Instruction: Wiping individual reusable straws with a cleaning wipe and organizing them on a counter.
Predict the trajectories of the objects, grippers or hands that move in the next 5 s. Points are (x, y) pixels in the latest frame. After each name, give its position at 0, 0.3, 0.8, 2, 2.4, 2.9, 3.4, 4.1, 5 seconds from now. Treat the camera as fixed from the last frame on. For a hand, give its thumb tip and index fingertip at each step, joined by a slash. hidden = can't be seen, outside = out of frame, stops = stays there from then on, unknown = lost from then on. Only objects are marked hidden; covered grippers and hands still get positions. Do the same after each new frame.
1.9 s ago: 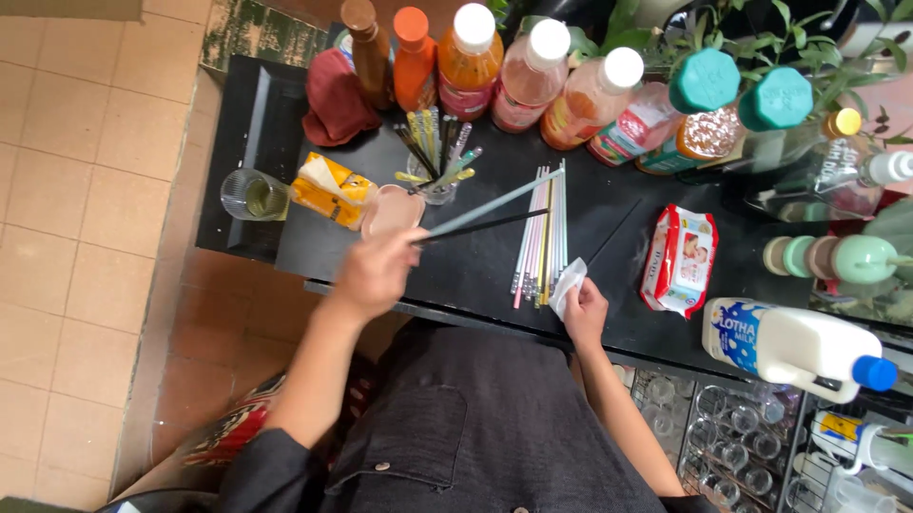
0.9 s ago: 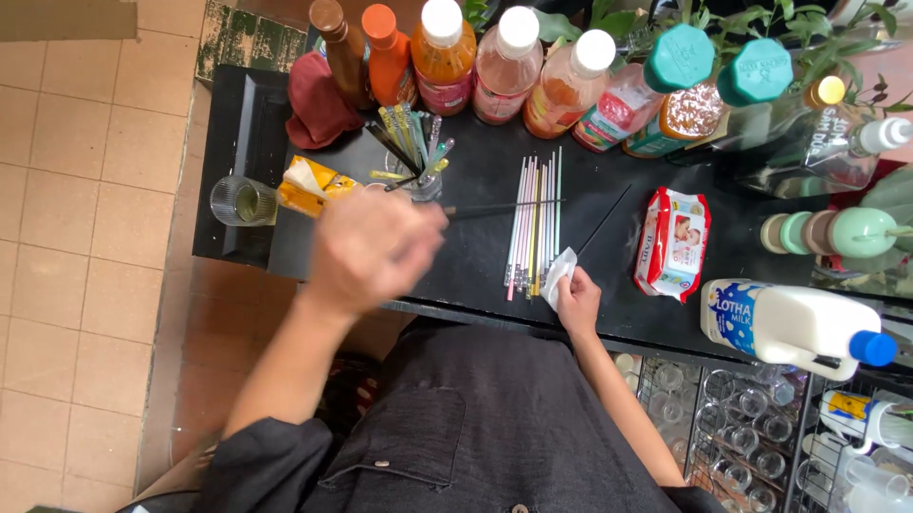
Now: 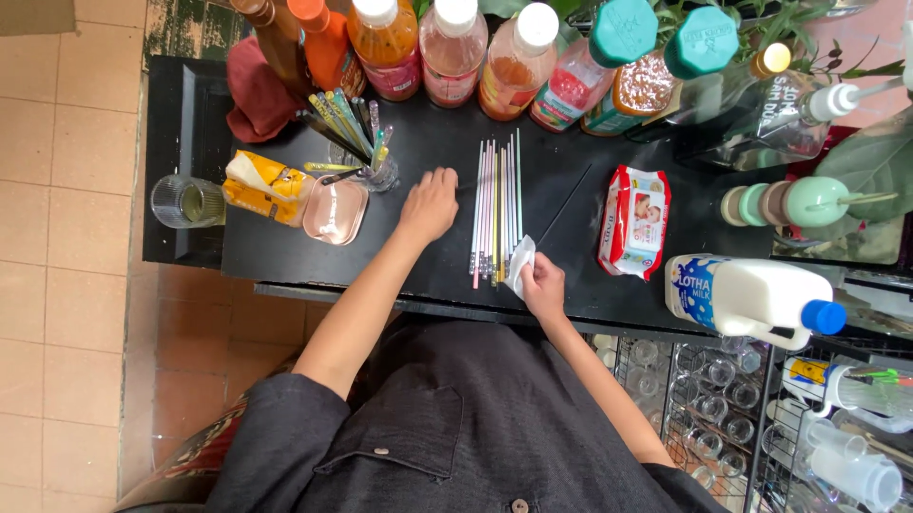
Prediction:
black and light blue straw pair: (464, 184) (483, 201) (453, 209) (287, 179) (311, 157) hidden hidden hidden hidden
pink and lilac straw pair: (478, 214) (478, 214) (478, 214) (478, 214) (478, 214) (478, 214) (482, 212) (452, 186) (257, 158)
left hand: (450, 195)/(452, 184) (475, 232)/(463, 229) (438, 236)/(431, 231) (206, 207)/(209, 194) (255, 161)/(256, 162) (473, 261)/(466, 258) (482, 233)/(467, 223) (440, 213)/(440, 210) (207, 167)/(188, 179)

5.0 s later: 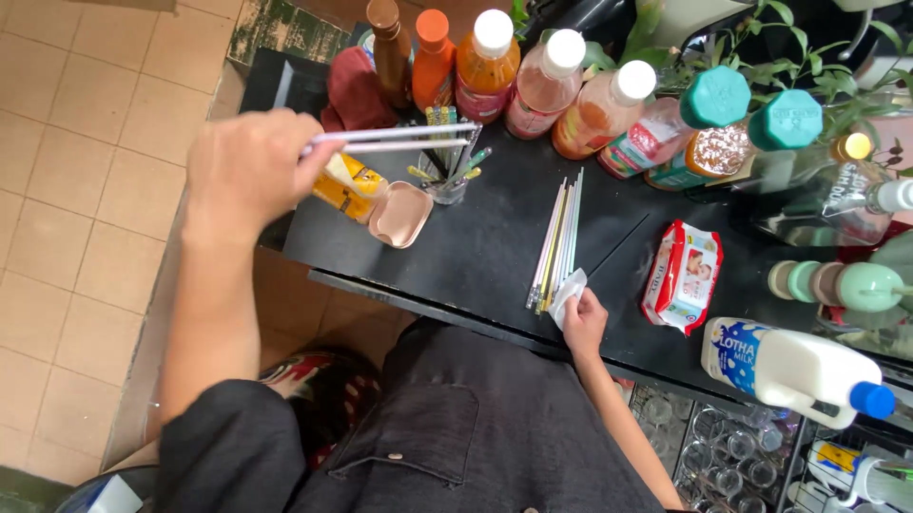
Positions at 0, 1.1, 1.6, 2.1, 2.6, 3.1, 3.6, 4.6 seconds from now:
pale pink straw pair: (548, 245) (550, 237) (532, 190) (495, 203) (356, 150) (425, 134) hidden hidden
gold straw pair: (555, 251) (555, 251) (555, 251) (555, 251) (555, 251) (555, 251) (557, 246) (475, 236)
left hand: (341, 137)/(318, 145) (543, 260)/(532, 250) (510, 226)/(506, 216) (498, 231)/(501, 228) (271, 156)/(293, 147) (495, 239)/(510, 215) (558, 264)/(547, 251) (476, 246)/(481, 245)

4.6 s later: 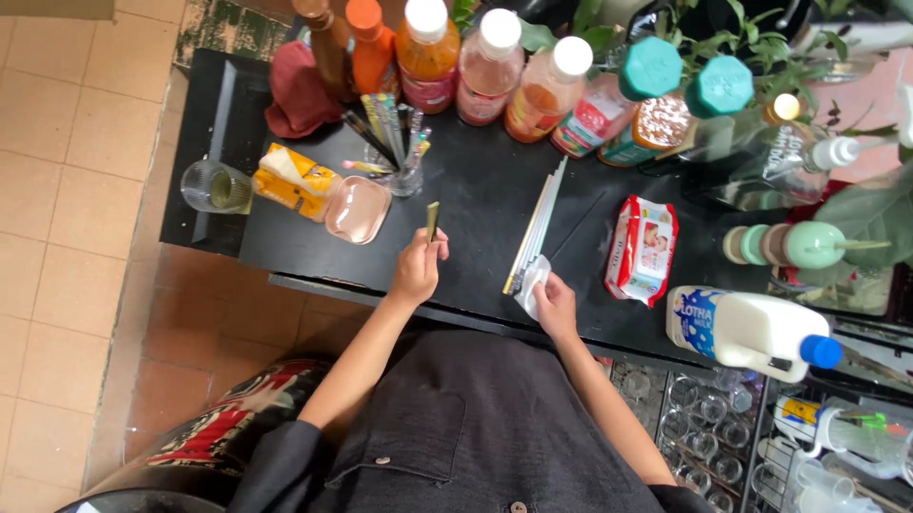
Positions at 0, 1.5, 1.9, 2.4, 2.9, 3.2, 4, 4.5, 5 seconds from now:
cream and white straw pair: (528, 234) (528, 234) (531, 234) (494, 226) (478, 239) (482, 212) (460, 261) (320, 154) (357, 152)
left hand: (433, 238)/(438, 236) (528, 251)/(517, 244) (531, 251)/(512, 238) (475, 231)/(472, 228) (467, 251)/(460, 247) (464, 240)/(462, 234) (443, 256)/(449, 250) (232, 158)/(229, 172) (352, 173)/(335, 132)

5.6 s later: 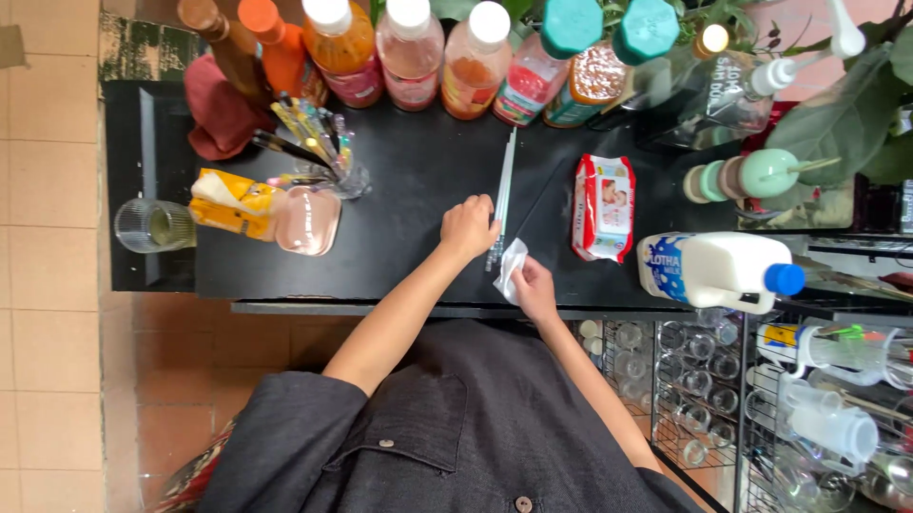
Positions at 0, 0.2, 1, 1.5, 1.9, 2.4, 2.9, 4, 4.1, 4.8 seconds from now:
white cleaning wipe: (509, 269) (512, 270) (515, 269) (519, 267) (522, 267) (523, 270) stops
pale blue straw pair: (501, 201) (491, 199) (420, 182) (383, 205) (216, 189) hidden hidden hidden hidden hidden
mint green straw: (506, 192) (506, 192) (506, 192) (506, 192) (506, 192) (506, 192) (534, 186) (328, 225) (228, 194) hidden
black straw: (534, 204) (534, 204) (534, 204) (534, 204) (534, 204) (534, 204) hidden (319, 244) (247, 216) hidden
left hand: (496, 221)/(487, 212) (490, 213)/(477, 201) (430, 209)/(428, 204) (346, 242)/(356, 235) (143, 212)/(124, 214) (409, 252)/(410, 240) (538, 219)/(522, 199) (237, 260)/(248, 247) (121, 241)/(128, 247) (278, 278)/(290, 268)
right hand: (513, 267)/(507, 262) (514, 269)/(508, 265) (515, 264)/(507, 261) (522, 263)/(514, 255) (524, 263)/(519, 255) (526, 264)/(520, 256) (532, 271)/(524, 267) (538, 262)/(528, 258) stops

